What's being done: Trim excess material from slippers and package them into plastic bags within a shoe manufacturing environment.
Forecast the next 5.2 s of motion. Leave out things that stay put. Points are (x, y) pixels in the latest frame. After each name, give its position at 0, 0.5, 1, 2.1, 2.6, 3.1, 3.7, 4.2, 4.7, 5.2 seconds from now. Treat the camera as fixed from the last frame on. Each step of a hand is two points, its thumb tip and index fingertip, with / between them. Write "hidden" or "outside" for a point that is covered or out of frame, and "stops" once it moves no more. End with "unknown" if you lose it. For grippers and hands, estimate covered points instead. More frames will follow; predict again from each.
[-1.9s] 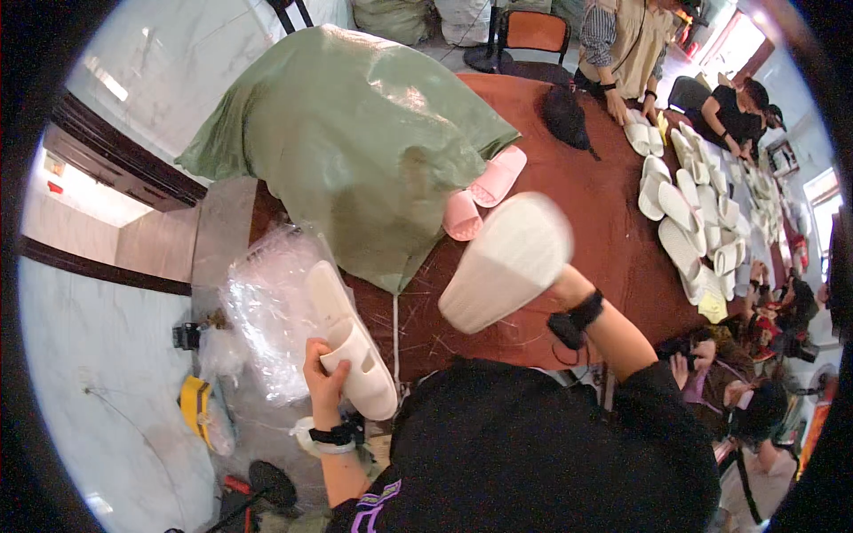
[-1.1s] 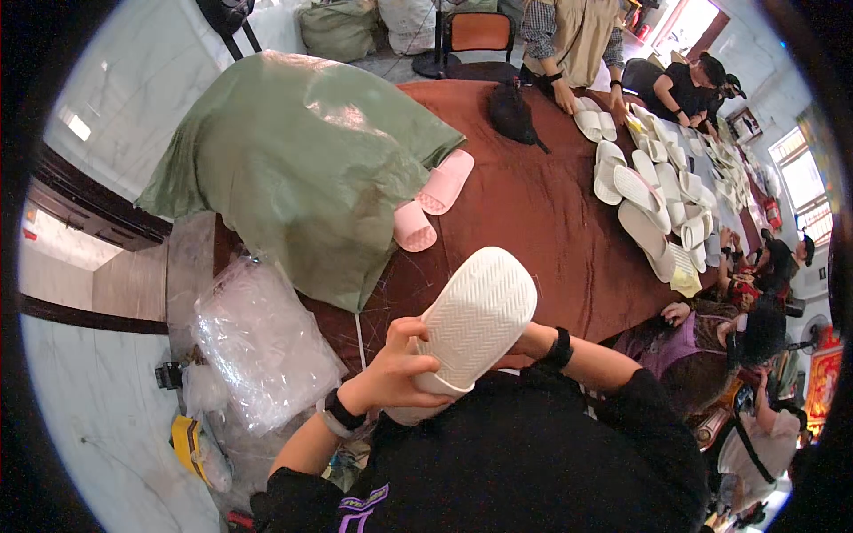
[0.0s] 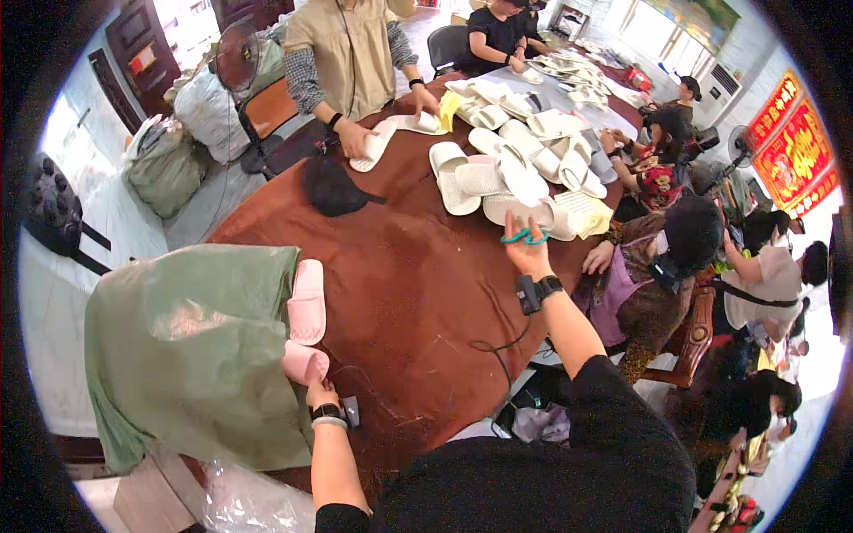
white slipper: (520, 217) (522, 234) (522, 234) (522, 234) (522, 234) (522, 234) hidden hidden hidden hidden
pink slipper: (305, 362) (303, 392) (304, 452) (276, 513) (348, 472) (380, 453) (473, 242) stops
pink slipper: (307, 301) (307, 301) (340, 419) (389, 393) (397, 406) (429, 427) (468, 249) stops
teal-handled scissors: (525, 235) (427, 368) (357, 441) (351, 385) (413, 400) (462, 408) (486, 320) (395, 434) (456, 346) (466, 372)
left hand: (308, 377)/(311, 379) (304, 420)/(303, 414) (311, 489)/(309, 482) outside (297, 498)/(308, 477) (329, 467)/(345, 455) (320, 461)/(295, 461) (373, 465)/(362, 455) (389, 389)/(374, 370) (338, 465)/(334, 459)
right hand: (522, 217)/(509, 214) (406, 372)/(410, 375) (339, 433)/(351, 459) (381, 405)/(355, 396) (391, 412)/(367, 409) (445, 422)/(433, 407) (468, 320)/(468, 303) (399, 442)/(389, 426) (438, 344)/(441, 337) (456, 378)/(464, 359)

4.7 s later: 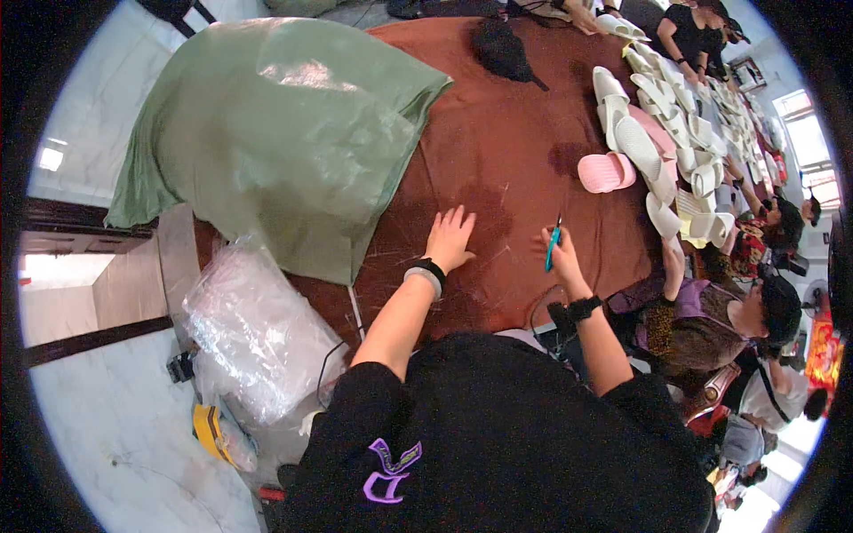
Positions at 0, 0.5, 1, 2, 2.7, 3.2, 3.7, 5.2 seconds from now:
teal-handled scissors: (552, 244) (544, 272) (445, 292) (508, 290) (421, 353) (372, 356) (447, 302) (433, 292)
bunch of thin plastic trimmings: (397, 266) (397, 266) (405, 280) (422, 300) (309, 504) (311, 458) hidden hidden
left hand: (466, 248)/(464, 221) (370, 296)/(370, 287) (407, 327)/(412, 266) (394, 309)/(392, 305) (317, 496)/(318, 496) (324, 450)/(325, 450) (351, 425)/(343, 425) (183, 216)/(169, 209)
right hand: (539, 231)/(541, 228) (530, 274)/(543, 263) (433, 290)/(437, 277) (493, 281)/(491, 282) (457, 290)/(458, 286) (431, 261)/(438, 271) (476, 243)/(483, 250) (450, 296)/(438, 281)

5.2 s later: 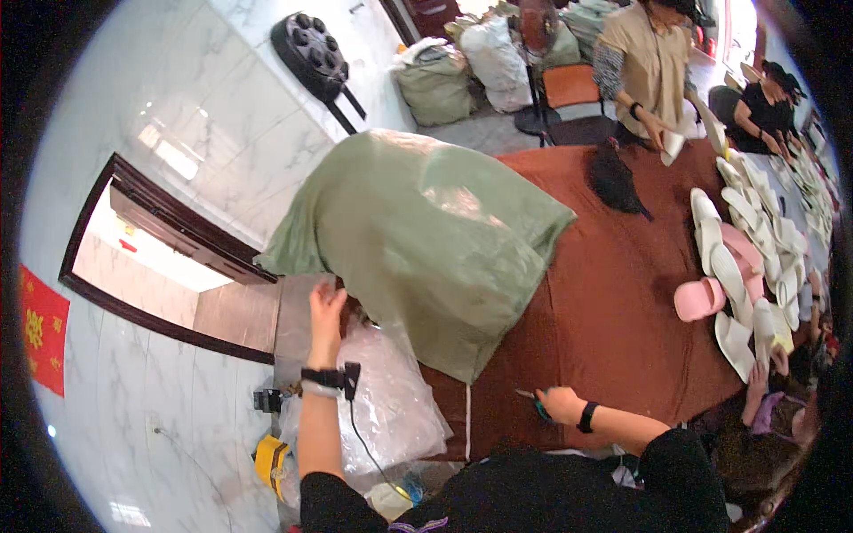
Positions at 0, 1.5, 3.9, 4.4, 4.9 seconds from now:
teal-handled scissors: (537, 401) (421, 338) hidden hidden hidden
large green woven sack: (420, 247) (470, 242) (522, 283) (493, 224) (560, 171)
clear bag of slippers: hidden hidden (497, 471) (361, 433) (375, 349)
left hand: (343, 292)/(328, 280) (394, 210)/(374, 213) (278, 263)/(254, 216) (394, 407)/(360, 396) (393, 409)/(364, 396)
right hand: (549, 408)/(542, 393) (578, 250)/(581, 237) (355, 116)/(365, 120) (269, 192)/(278, 189) (306, 147)/(316, 142)

